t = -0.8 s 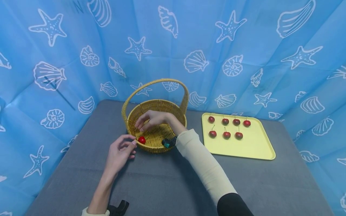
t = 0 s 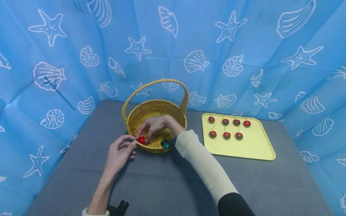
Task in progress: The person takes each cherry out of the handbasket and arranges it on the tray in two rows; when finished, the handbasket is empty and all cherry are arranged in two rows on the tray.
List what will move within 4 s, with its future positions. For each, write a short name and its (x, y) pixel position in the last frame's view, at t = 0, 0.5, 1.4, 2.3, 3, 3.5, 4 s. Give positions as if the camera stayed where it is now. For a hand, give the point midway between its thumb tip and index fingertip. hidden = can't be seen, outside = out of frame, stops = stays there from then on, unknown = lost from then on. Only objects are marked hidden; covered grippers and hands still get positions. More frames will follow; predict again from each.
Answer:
red cherry: (142, 140) (144, 130) (180, 123) (227, 122) (246, 125) (251, 130) (250, 136)
right hand: (145, 140) (147, 132) (182, 125) (230, 121) (248, 124) (254, 129) (251, 137)

